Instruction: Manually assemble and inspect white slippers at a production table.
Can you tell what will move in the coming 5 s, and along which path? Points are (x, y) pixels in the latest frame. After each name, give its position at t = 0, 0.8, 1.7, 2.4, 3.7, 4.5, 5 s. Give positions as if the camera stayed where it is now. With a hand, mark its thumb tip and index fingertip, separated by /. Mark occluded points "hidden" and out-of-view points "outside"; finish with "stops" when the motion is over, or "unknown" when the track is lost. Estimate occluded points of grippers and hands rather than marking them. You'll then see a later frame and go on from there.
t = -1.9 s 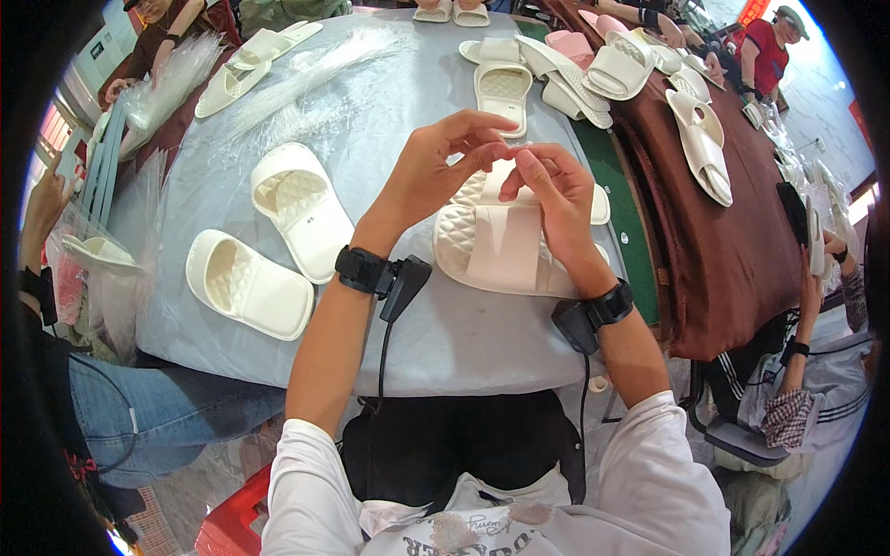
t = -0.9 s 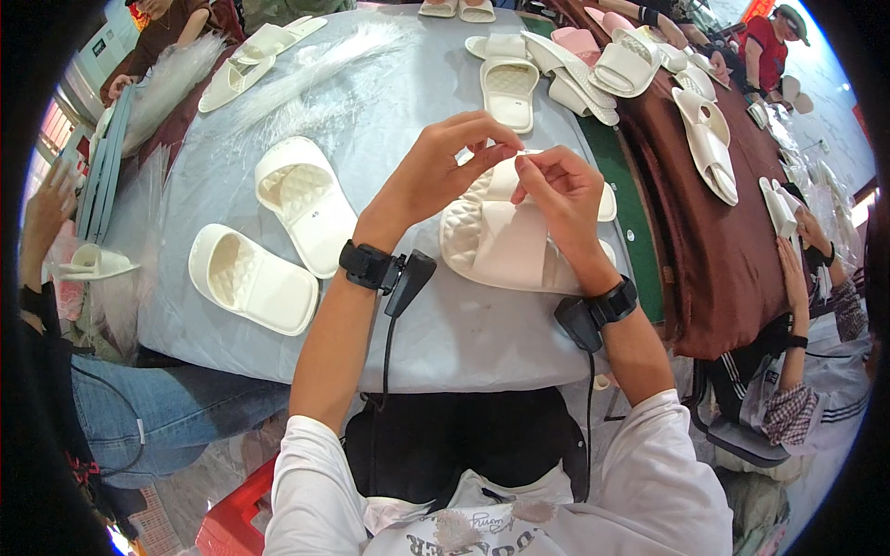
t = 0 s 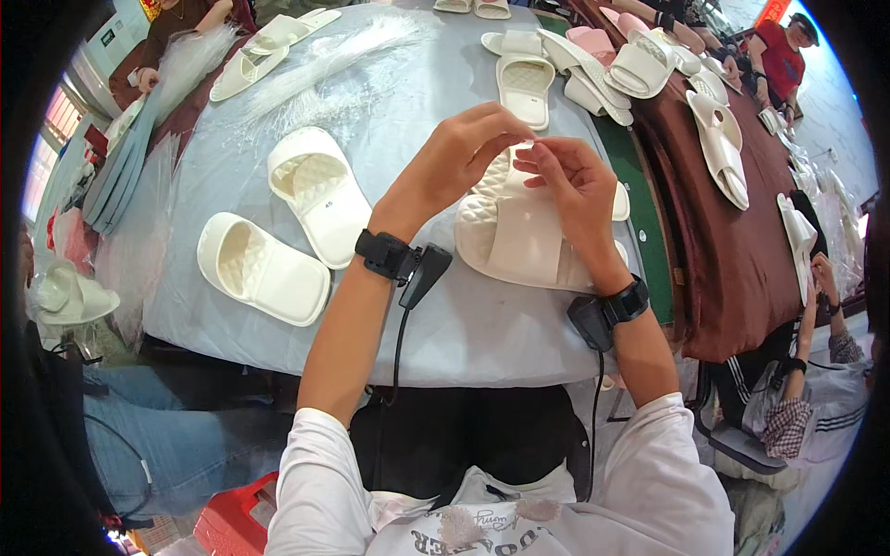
left hand: (518, 148)/(525, 137) (522, 142)/(523, 132) (526, 143)/(501, 136) (521, 147)/(502, 135) (523, 150)/(531, 137) (525, 160)/(535, 149) (524, 163)/(528, 152)
right hand: (538, 152)/(534, 143) (539, 144)/(533, 137) (542, 147)/(536, 142) (533, 151)/(531, 144) (541, 153)/(545, 147) (544, 163)/(541, 167) (540, 167)/(540, 170)

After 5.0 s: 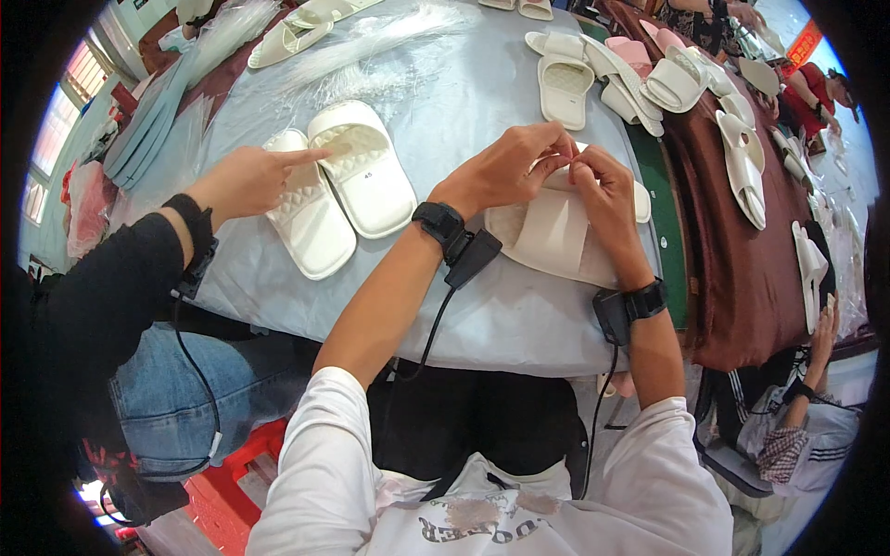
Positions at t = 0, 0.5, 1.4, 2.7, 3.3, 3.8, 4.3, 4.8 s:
white slipper: (556, 236) (556, 236) (491, 237) (266, 226) stops
white slipper: (566, 181) (566, 181) (538, 180) (320, 184) stops
white slipper: (745, 181) (745, 181) (745, 181) (745, 181) (734, 198) (693, 175) (545, 188) (537, 180)
white slipper: (740, 152) (740, 152) (740, 152) (740, 152) (736, 157) (709, 145) (584, 160) (588, 154)
left hand: (561, 162)/(566, 153) (558, 151)/(559, 142) (481, 189)/(492, 179) (672, 205)/(650, 180) (755, 236)/(732, 157) (661, 225)/(670, 158) (556, 219)/(563, 166) (545, 208)/(531, 130)
right hand: (576, 168)/(575, 171) (594, 150)/(583, 157) (612, 146)/(603, 167) (589, 157)/(584, 156) (608, 155)/(600, 175) (657, 146)/(639, 135) (579, 168)/(603, 129) (609, 149)/(638, 138)

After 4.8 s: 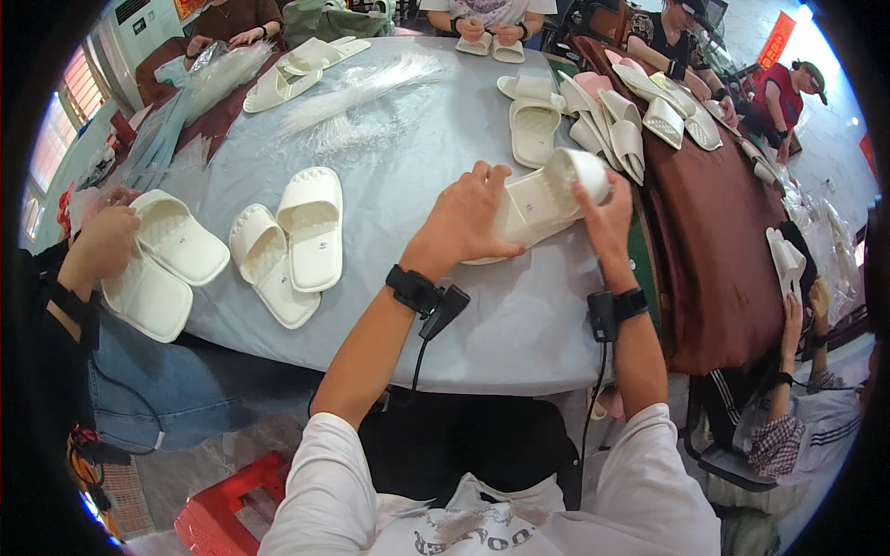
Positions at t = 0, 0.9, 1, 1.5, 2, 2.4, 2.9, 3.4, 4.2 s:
white slipper: (508, 220) (473, 244) (472, 250) stops
white slipper: (556, 192) (559, 244) (553, 247) stops
thin clear plastic tie: hidden hidden hidden hidden hidden (385, 62) (585, 152) (561, 195) (522, 181)
left hand: (517, 244)/(501, 174) (487, 191)/(493, 169) (448, 146)/(444, 131) (347, 133)/(337, 130) (315, 117)/(307, 117) (392, 54)/(379, 53) (584, 150)/(575, 140) (544, 199)/(542, 194) (519, 207)/(516, 186)
right hand: (575, 185)/(603, 172) (559, 214)/(554, 184) (550, 219)/(544, 186) (553, 215)/(540, 191) (551, 212)/(539, 190) (555, 201)/(548, 176) (603, 183)/(563, 166) (596, 178)/(579, 172) (620, 174)/(609, 171)

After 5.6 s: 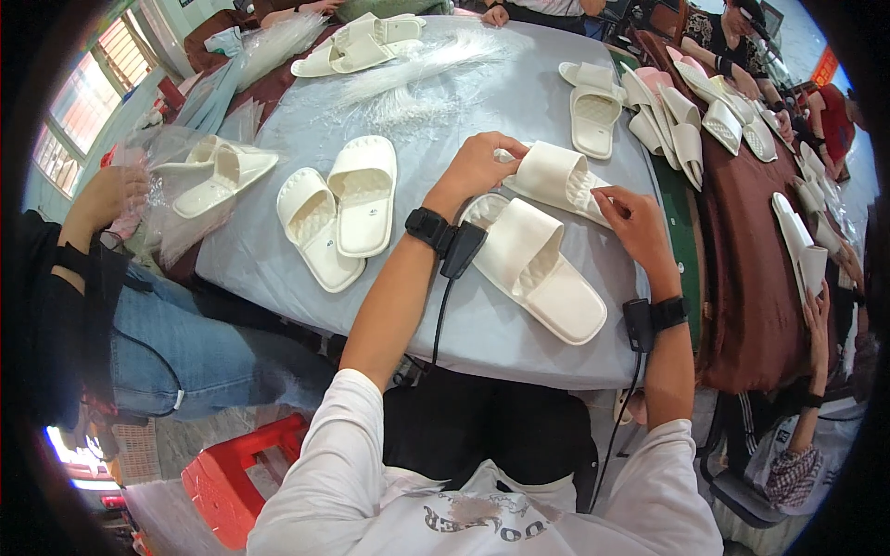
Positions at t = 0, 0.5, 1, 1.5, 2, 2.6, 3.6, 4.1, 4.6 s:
white slipper: (535, 267) (535, 267) (535, 267) (535, 267) (538, 278) (554, 226) stops
thin clear plastic tie: (528, 153) (528, 146) (519, 142) (522, 150) (528, 169) (517, 158) (508, 166) (511, 174) (510, 179)
left hand: (523, 164)/(527, 154) (527, 164)/(531, 143) (521, 132)/(517, 133) (520, 147)/(514, 153) (532, 170)/(521, 179) (520, 150)/(513, 157) (509, 148)/(506, 153) (509, 169)/(503, 166) (505, 182)/(501, 175)
right hand: (600, 199)/(600, 194) (584, 193)/(581, 185) (581, 195)/(581, 185) (646, 188)/(625, 190) (633, 178)/(610, 178) (648, 160)/(635, 153) (647, 218)/(653, 221) (573, 221)/(582, 212) (571, 216)/(578, 208)

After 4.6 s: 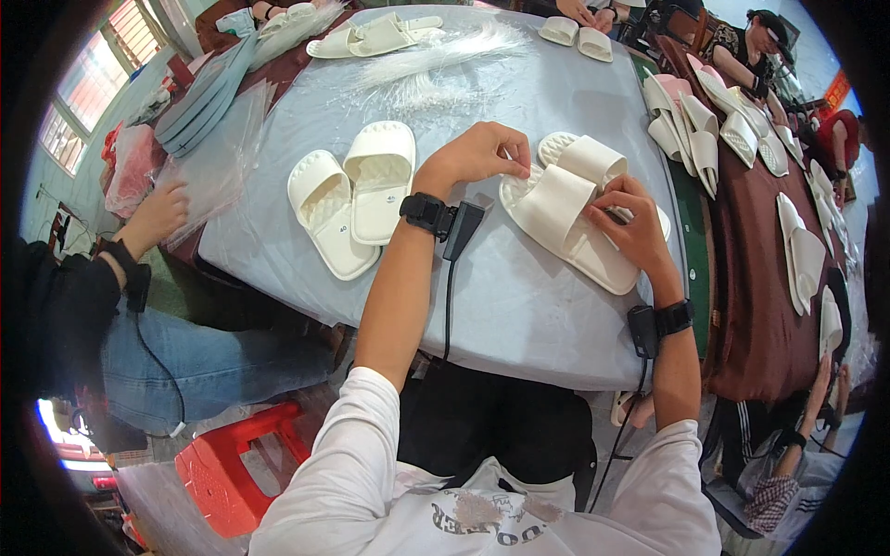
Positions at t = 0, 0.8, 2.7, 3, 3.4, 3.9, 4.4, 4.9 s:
white slipper: (567, 227) (546, 212) stops
thin clear plastic tie: (531, 174) (540, 131) (551, 128) stops
left hand: (526, 176)/(523, 169) (541, 132)/(532, 124) (547, 117)/(550, 113) (547, 118)/(550, 115) (547, 121)/(550, 122) stops
right hand: (590, 214)/(597, 208) (544, 140)/(538, 132) unknown

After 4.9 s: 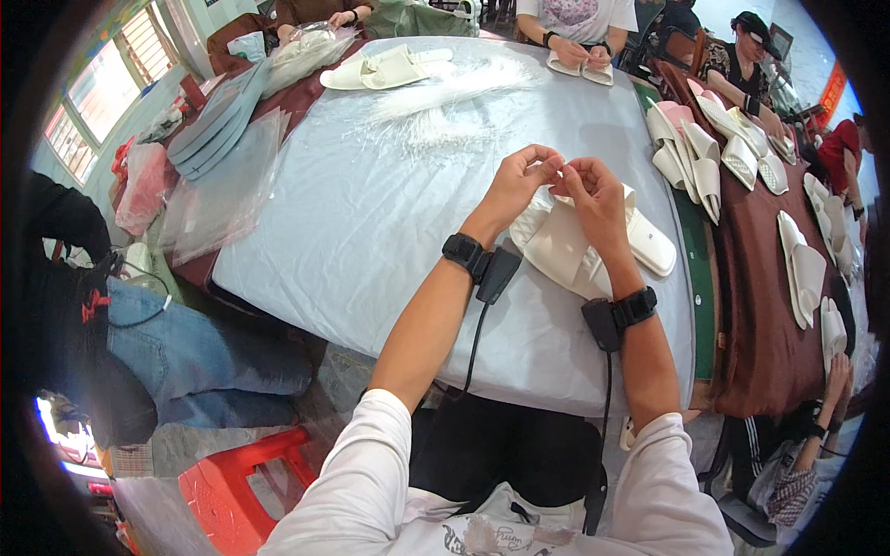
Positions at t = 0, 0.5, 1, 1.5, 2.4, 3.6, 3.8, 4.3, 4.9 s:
white slipper: (559, 247) (559, 247) (559, 247) (559, 247) (581, 265) (353, 235) stops
white slipper: (638, 234) (638, 234) (638, 234) (638, 234) (627, 224) (440, 237) stops
white slipper: (701, 152) (701, 152) (701, 152) (701, 152) (701, 152) (701, 163) (705, 158) (603, 129) (581, 146)
white slipper: (706, 183) (706, 183) (706, 183) (706, 183) (706, 183) (704, 194) (707, 193) (651, 175) (633, 184)
left hand: (560, 158)/(561, 163) (560, 164)/(562, 167) (555, 159)/(558, 161) (557, 161)/(559, 163) (584, 240)/(606, 209) (518, 195)/(528, 188) (595, 187)/(593, 174) (592, 159)/(539, 117) (615, 194)/(571, 161)
right hand: (567, 169)/(563, 169) (568, 173)/(563, 173) (567, 169)/(562, 170) (564, 173)/(560, 175) (664, 199)/(649, 208) (697, 202)/(701, 208) (700, 207)/(704, 214) (654, 206)/(668, 209) (615, 207)/(641, 198)

